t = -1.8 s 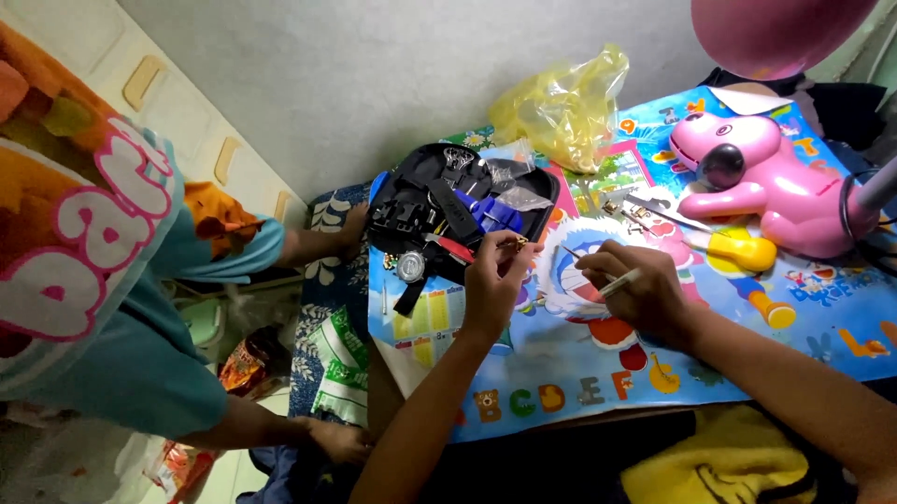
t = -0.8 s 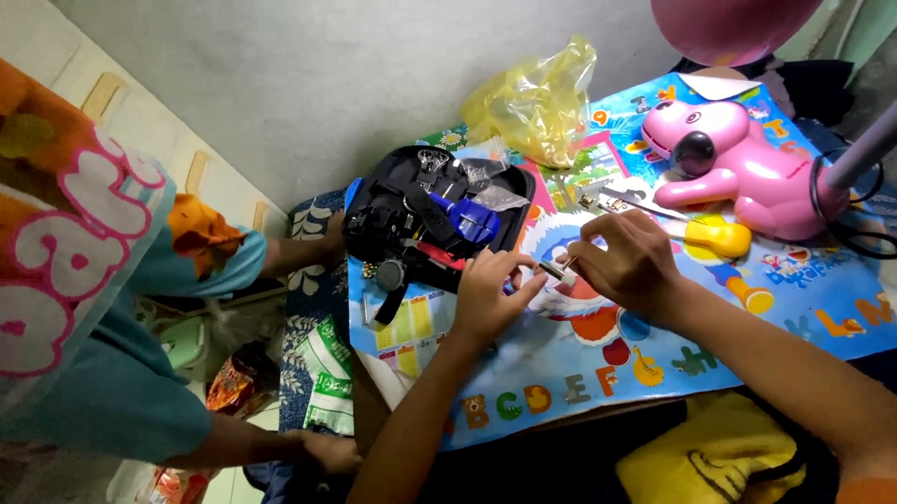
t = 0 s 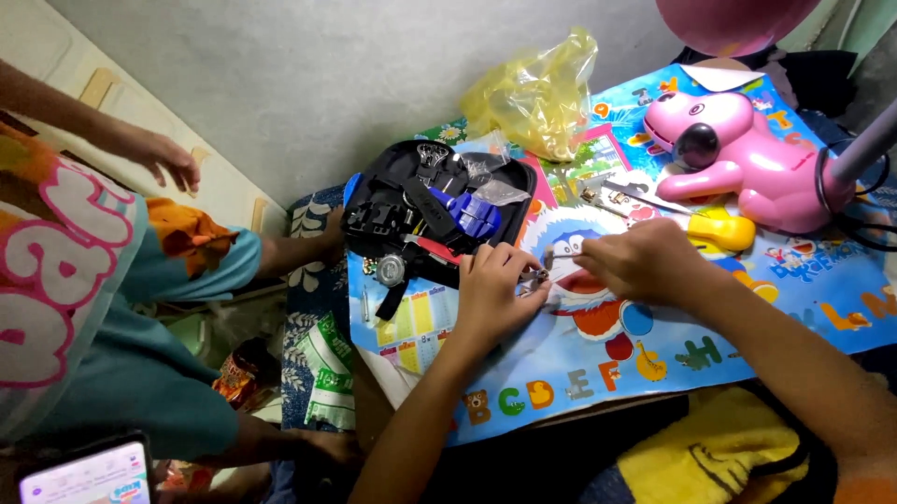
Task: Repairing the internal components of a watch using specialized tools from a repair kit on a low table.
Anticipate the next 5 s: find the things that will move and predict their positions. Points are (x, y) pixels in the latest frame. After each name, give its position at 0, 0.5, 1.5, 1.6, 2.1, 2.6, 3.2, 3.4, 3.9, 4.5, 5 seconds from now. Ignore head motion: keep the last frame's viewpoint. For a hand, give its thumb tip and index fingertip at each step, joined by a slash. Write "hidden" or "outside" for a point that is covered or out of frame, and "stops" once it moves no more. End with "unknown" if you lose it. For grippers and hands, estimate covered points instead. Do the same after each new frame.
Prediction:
thin metal watch tool: (572, 256) (562, 268) (549, 262) (551, 257) (560, 239) (593, 204) (571, 256) (561, 278) (564, 257) (563, 248) (564, 247)
small silver watch band link: (548, 258) (548, 258) (548, 258) (548, 258) (548, 258) (548, 258) (535, 245) (533, 250) (529, 263) stops
left hand: (546, 285)/(535, 269) (555, 292)/(527, 247) (512, 253)/(486, 216) (529, 261)/(502, 227) (510, 260)/(505, 273) (533, 305)/(521, 295) (535, 291)/(530, 286) (516, 272)/(524, 263) (535, 295)/(531, 273) (540, 284)/(532, 268) (542, 275)/(540, 271)
right hand: (596, 265)/(593, 250) (579, 263)/(581, 255) (560, 286)/(537, 242) (557, 278)/(540, 241) (572, 242)/(574, 236) (593, 211)/(590, 201) (578, 236)/(559, 216) (563, 274)/(541, 264) (581, 268)/(572, 254) (576, 262)/(575, 249) (574, 257)/(574, 249)

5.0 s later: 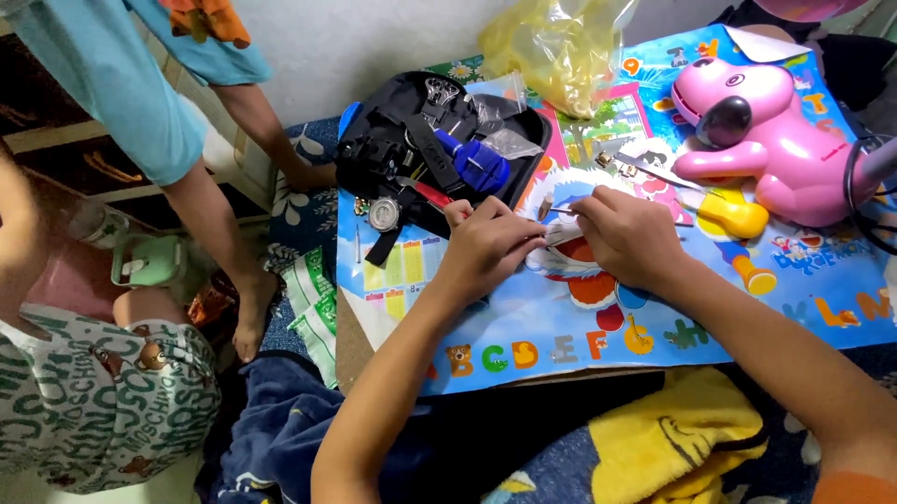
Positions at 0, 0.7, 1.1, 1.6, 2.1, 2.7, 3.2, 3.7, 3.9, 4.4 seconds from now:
thin metal watch tool: (569, 210) (572, 237) (565, 223) (568, 225) stops
left hand: (544, 237)/(542, 233) (535, 243)/(536, 230) (530, 243)/(541, 220) (536, 244)/(540, 219) (536, 246)/(540, 219) (535, 248)/(535, 232) (528, 253)/(530, 236) (539, 249)/(531, 236) stops
right hand: (578, 222)/(579, 214) (572, 237)/(570, 238) (574, 229)/(576, 223) (573, 235)/(573, 225) (577, 235)/(574, 224) (579, 230)/(574, 220) (575, 229)/(581, 220) stops

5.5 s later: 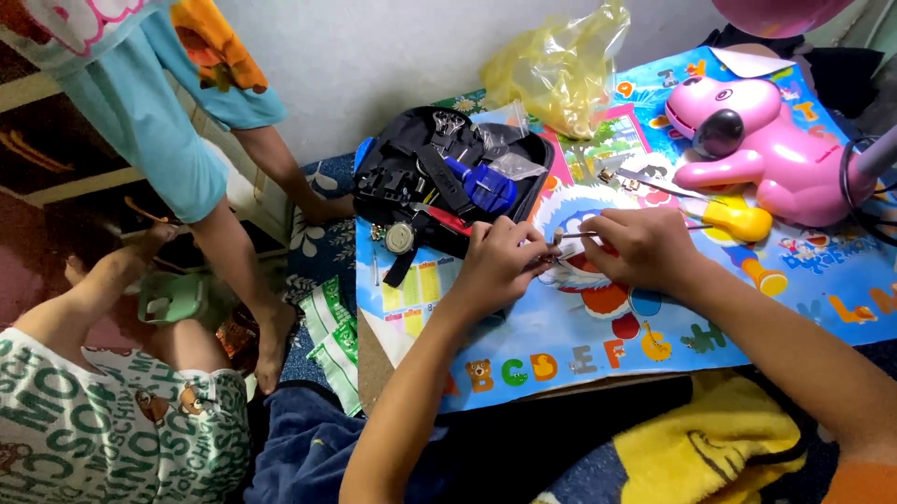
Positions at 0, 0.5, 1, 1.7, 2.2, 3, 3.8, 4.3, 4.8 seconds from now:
thin metal watch tool: (582, 234) (580, 247) (564, 246) (554, 241) (572, 221) (564, 225) (612, 208) stops
left hand: (545, 263)/(545, 257) (547, 261)/(539, 247) (543, 262)/(532, 249) (543, 266)/(531, 249) (539, 266)/(530, 263) (537, 243)/(532, 250) (559, 246)/(547, 251) (547, 260)/(543, 239) (548, 260)/(541, 250)
right hand: (580, 241)/(591, 233) (576, 248)/(581, 243) (572, 254)/(569, 241) (580, 242)/(577, 234) (587, 224)/(591, 216) (575, 245)/(577, 225) (565, 254)/(561, 249) stops

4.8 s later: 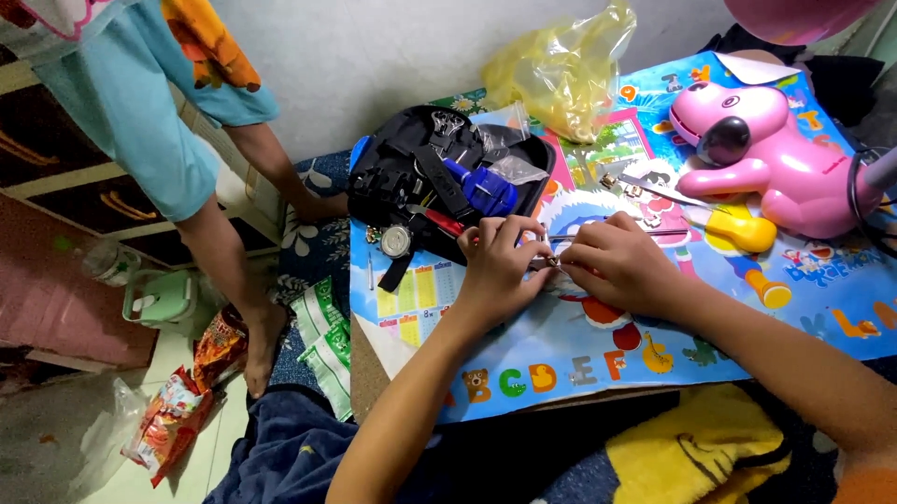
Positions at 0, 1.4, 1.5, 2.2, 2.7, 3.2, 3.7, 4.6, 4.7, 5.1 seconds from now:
left hand: (549, 269)/(542, 259) (554, 269)/(556, 276) (554, 271)/(557, 277) (541, 261)/(547, 255) (538, 263)/(541, 262) (549, 251)/(556, 233) (555, 262)/(563, 242) (552, 261)/(560, 252) stops
right hand: (567, 267)/(563, 262) (566, 274)/(584, 281) (564, 275)/(582, 282) (566, 263)/(560, 258) (563, 267)/(560, 257) (572, 260)/(568, 256) stops

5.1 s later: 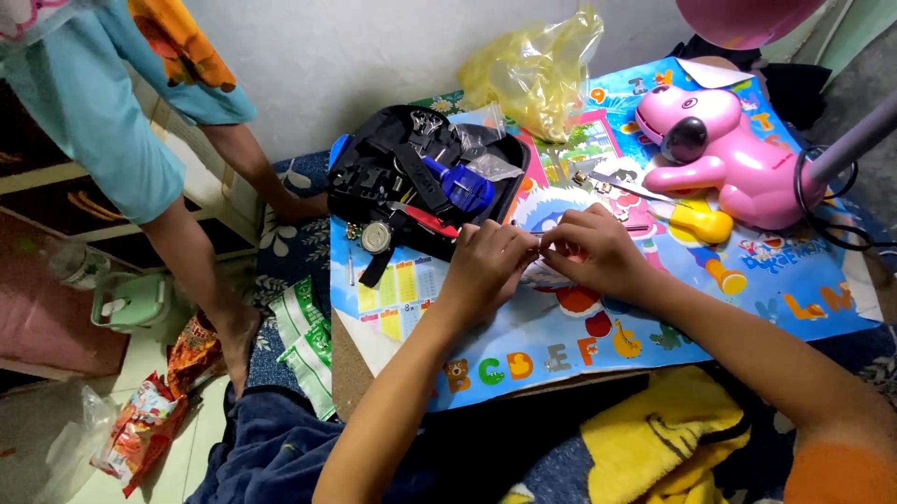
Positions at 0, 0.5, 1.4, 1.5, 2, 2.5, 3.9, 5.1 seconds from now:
left hand: (530, 253)/(534, 245) (529, 250)/(533, 242) (526, 257)/(530, 244) (526, 255)/(531, 242) (531, 259)/(535, 243) (527, 246)/(530, 232) (487, 218)/(488, 219) (549, 276)/(540, 254)
right hand: (545, 249)/(540, 243) (545, 249)/(541, 242) (546, 250)/(540, 243) (546, 250)/(540, 244) (547, 248)/(543, 243) (542, 256)/(535, 242) (553, 250)/(557, 252) (554, 236)/(541, 233)

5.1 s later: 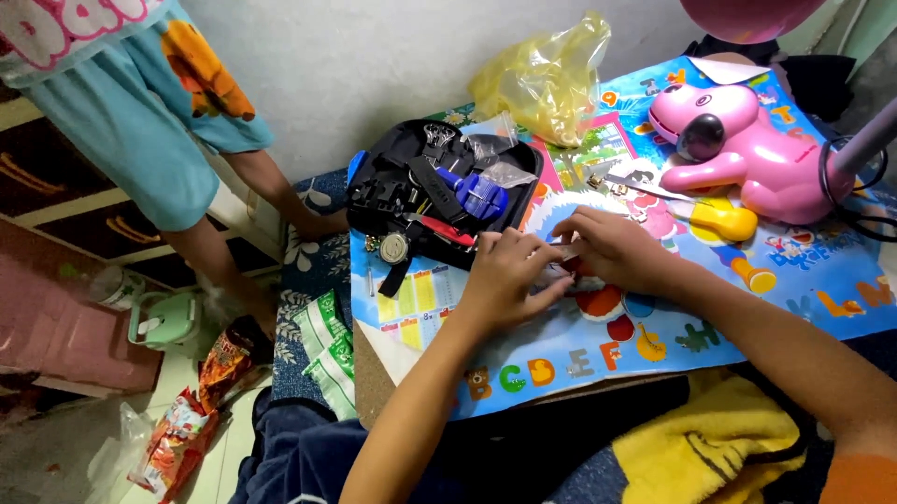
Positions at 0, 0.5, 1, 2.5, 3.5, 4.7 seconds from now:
left hand: (569, 283)/(560, 261) (570, 287)/(562, 271) (515, 248)/(513, 237) (537, 267)/(504, 237) (537, 270)/(516, 224) (532, 259)/(519, 249)
right hand: (573, 242)/(560, 240) (578, 248)/(573, 238) (585, 260)/(586, 247) (591, 270)/(576, 259) (581, 252)/(581, 245) (574, 229)/(580, 221)

